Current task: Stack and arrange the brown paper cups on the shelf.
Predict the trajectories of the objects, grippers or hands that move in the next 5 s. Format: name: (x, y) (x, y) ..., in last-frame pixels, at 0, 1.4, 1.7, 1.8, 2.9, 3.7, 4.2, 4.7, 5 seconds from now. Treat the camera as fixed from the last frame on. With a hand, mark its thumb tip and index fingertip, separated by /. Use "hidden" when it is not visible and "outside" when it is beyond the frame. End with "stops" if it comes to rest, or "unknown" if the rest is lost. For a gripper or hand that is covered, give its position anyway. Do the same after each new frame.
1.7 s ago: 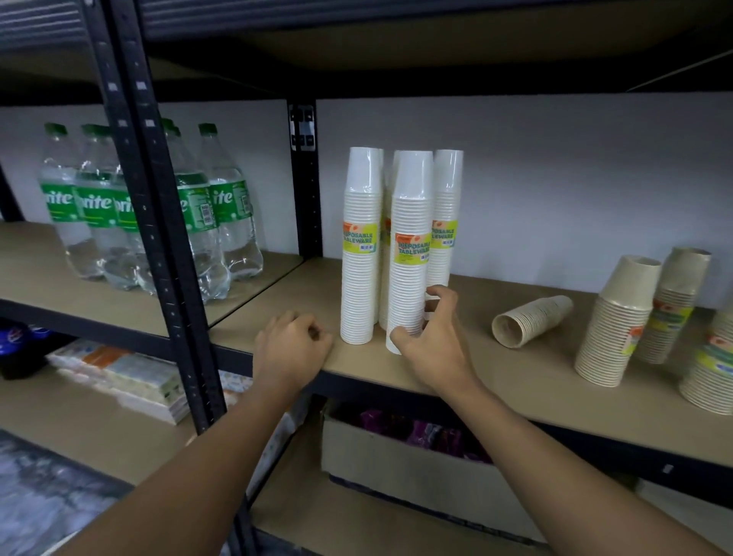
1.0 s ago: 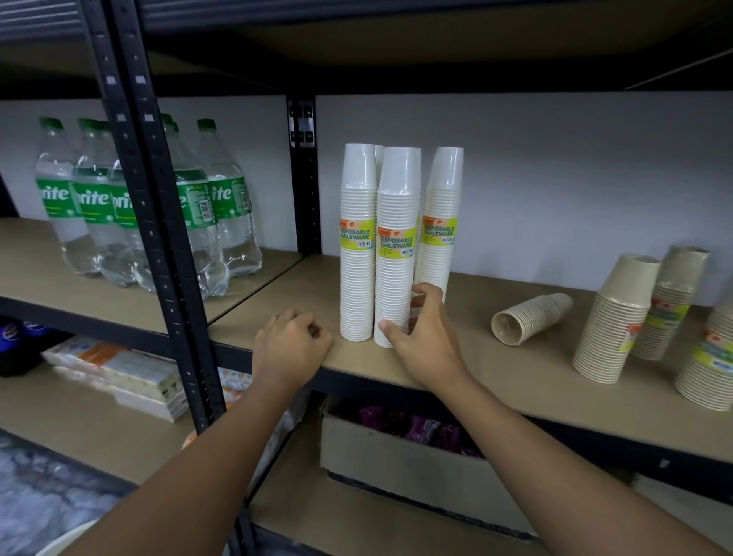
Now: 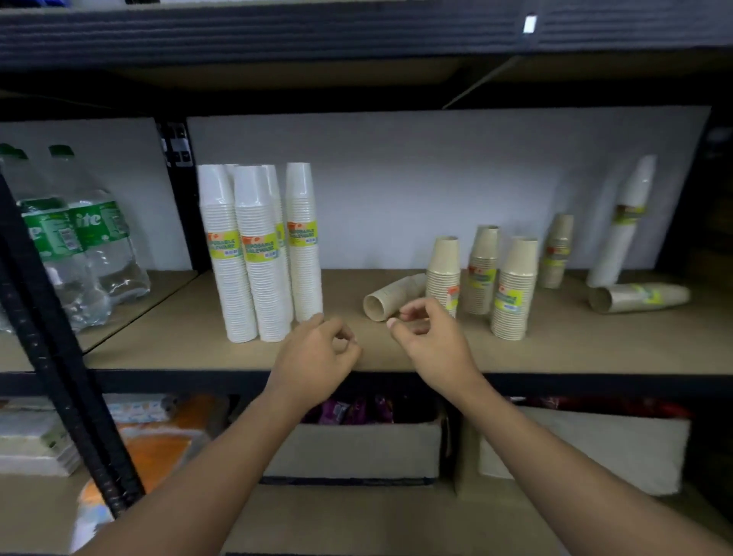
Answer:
tall white cup stack: (623, 222) (623, 222) (626, 222) (625, 221) (578, 231) (310, 255) (304, 253) stops
left hand: (353, 342)/(350, 342) (599, 320)/(589, 320) (598, 319)/(589, 320) (598, 319)/(589, 319) (498, 341)/(492, 338) (214, 347)/(207, 358) (202, 336)/(199, 343) stops
right hand: (389, 321)/(400, 315) (612, 240)/(646, 229) (603, 240)/(642, 224) (604, 241)/(639, 226) (546, 269)/(579, 238) (302, 289)/(321, 258) (298, 307)/(322, 276) (291, 312)/(317, 281) (290, 315)/(313, 280)

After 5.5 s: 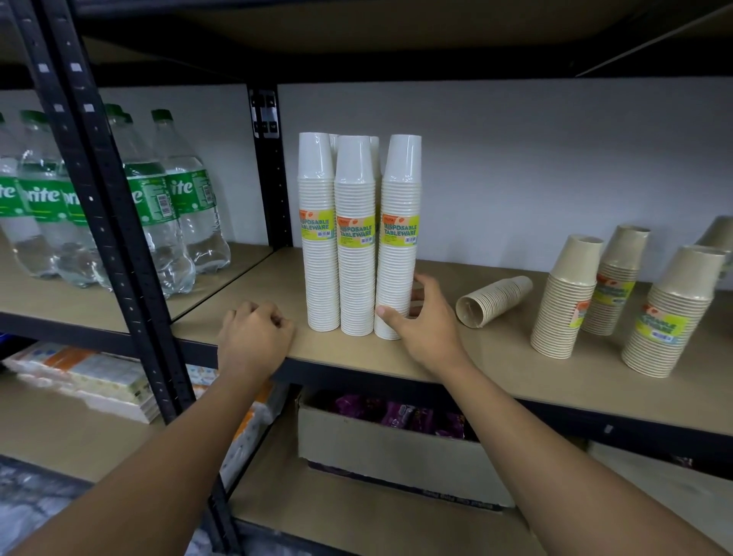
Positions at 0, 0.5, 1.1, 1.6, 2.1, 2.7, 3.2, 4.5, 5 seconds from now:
brown paper cup stack: (494, 300) (494, 300) (482, 294) (451, 300) (499, 315) (625, 296) (625, 329) outside outside
left hand: (282, 320)/(280, 326) (286, 324)/(284, 328) (307, 331)/(301, 341) (308, 332)/(301, 344) (405, 352)/(395, 360) (511, 355)/(496, 361) (500, 353)/(491, 355) (517, 346)/(507, 349) (512, 347)/(503, 351)
right hand: (379, 305)/(407, 273) (422, 295)/(438, 279) (452, 298)/(470, 302) (447, 307)/(467, 297) (531, 325)/(523, 308) (601, 337)/(650, 312) (595, 362)/(649, 338) (712, 359)/outside (718, 355)/outside

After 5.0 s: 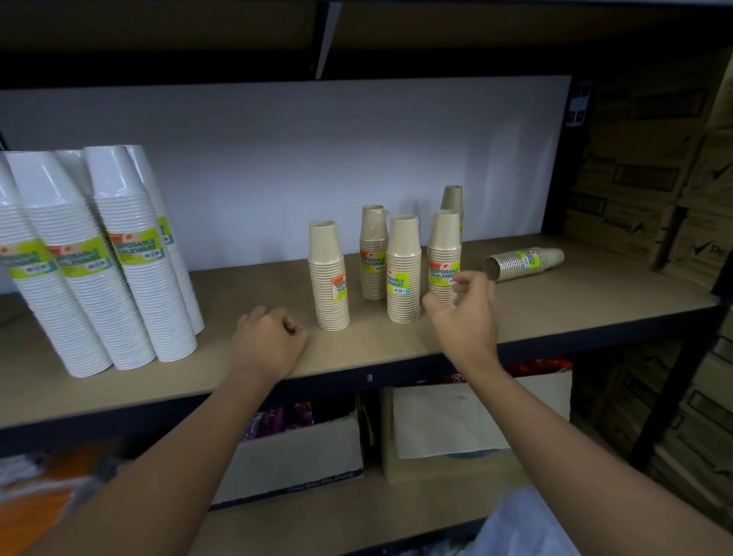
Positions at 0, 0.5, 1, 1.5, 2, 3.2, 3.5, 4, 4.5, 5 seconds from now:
brown paper cup stack: (403, 269) (402, 267) (401, 268) (366, 273) (326, 275) stops
brown paper cup stack: (373, 252) (373, 252) (373, 252) (373, 252) (373, 252) (372, 264) (371, 269) (366, 272) stops
left hand: (300, 332)/(291, 338) (299, 331)/(290, 337) (299, 330)/(291, 337) (297, 330)/(286, 337) (271, 332)/(260, 339) stops
right hand: (426, 296)/(454, 279) (389, 302)/(423, 288) (387, 304)/(419, 288) (358, 311)/(386, 290) (323, 312)/(348, 292) (364, 292)/(387, 277) (364, 301)/(384, 282) (356, 306)/(381, 280) stops

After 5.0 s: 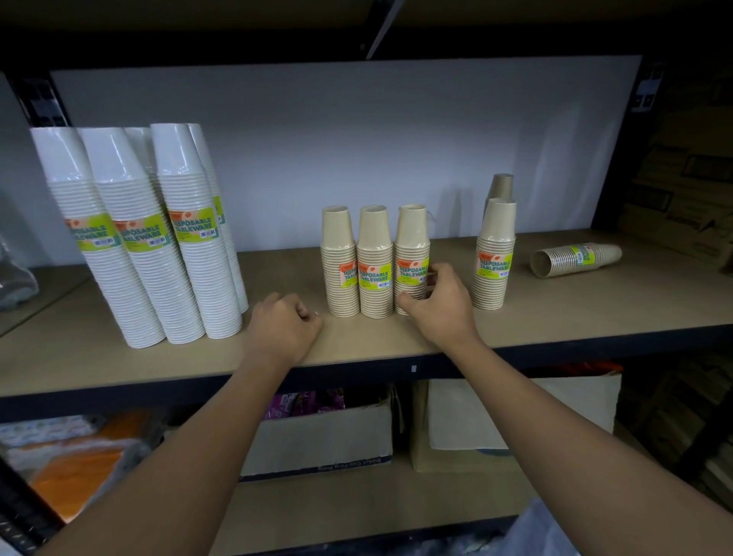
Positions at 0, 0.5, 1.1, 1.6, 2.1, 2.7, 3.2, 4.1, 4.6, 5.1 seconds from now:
brown paper cup stack: (494, 256) (494, 256) (456, 259) (446, 259) stops
brown paper cup stack: (339, 261) (339, 261) (339, 261) (339, 261) (339, 261) (339, 261) (338, 264) (383, 289) (383, 286) (378, 280)
left hand: (315, 315)/(304, 323) (314, 316)/(303, 324) (314, 316)/(303, 323) (314, 315)/(304, 323) (315, 314)/(304, 323) (304, 322)/(295, 326) (306, 329)/(296, 332) stops
right hand: (398, 294)/(424, 269) (465, 277)/(496, 262) (445, 291)/(470, 269) (436, 289)/(459, 269) (437, 285)/(464, 267) (328, 217)/(351, 192) (321, 222)/(332, 204) (368, 244)/(390, 213) (372, 334)/(404, 290) (367, 321)/(396, 291)

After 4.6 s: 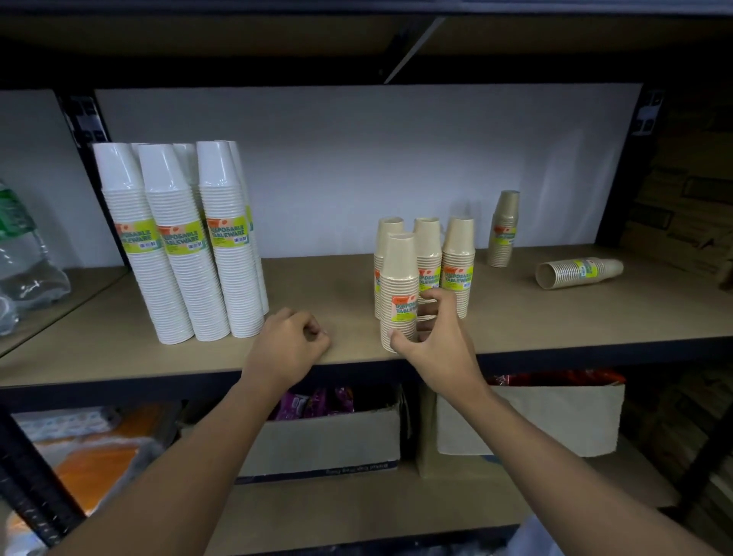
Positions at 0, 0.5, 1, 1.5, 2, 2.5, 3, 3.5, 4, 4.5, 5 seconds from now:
brown paper cup stack: (578, 272) (578, 272) (578, 272) (578, 272) (578, 272) (578, 272) (577, 272) (588, 264) (532, 268) (443, 286) (434, 287)
left hand: (323, 332)/(317, 335) (324, 331)/(316, 336) (324, 331)/(316, 336) (324, 332)/(315, 337) (494, 326)/(480, 333) (548, 301)/(538, 305) (536, 304)/(526, 306) (535, 312)/(526, 315) (472, 331)/(462, 335) (346, 326)/(337, 333) (347, 324)/(341, 328)
right hand: (389, 336)/(418, 297) (383, 325)/(411, 298) (380, 322)/(411, 299) (379, 321)/(414, 299) (533, 288)/(546, 290) (589, 258)/(604, 269) (558, 253)/(588, 266) (571, 263)/(608, 263) (507, 297)/(551, 264) (423, 321)/(458, 276) (419, 322)/(451, 281)

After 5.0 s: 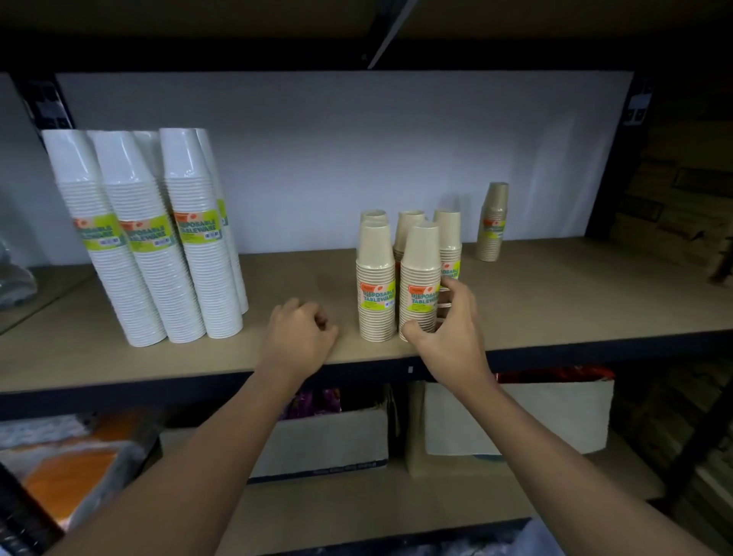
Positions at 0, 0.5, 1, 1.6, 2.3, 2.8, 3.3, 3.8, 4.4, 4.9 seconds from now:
brown paper cup stack: (493, 221) (493, 221) (493, 221) (493, 221) (493, 221) (493, 221) (493, 221) (493, 221) (493, 221) (526, 239)
left hand: (330, 323)/(323, 327) (329, 320)/(322, 327) (336, 315)/(329, 317) (334, 318)/(330, 321) (336, 293)/(330, 295) (333, 222)/(328, 228) (539, 244)/(527, 253) (512, 295)/(501, 299) (511, 293)/(499, 295) (530, 314)/(513, 314)
right hand: (403, 321)/(437, 277) (404, 321)/(430, 286) (404, 319)/(430, 285) (405, 317)/(428, 284) (479, 268)/(497, 255) (499, 265)/(510, 257) (555, 254)/(565, 250) (506, 253)/(520, 248) (486, 245)/(505, 229) (513, 268)/(529, 248)

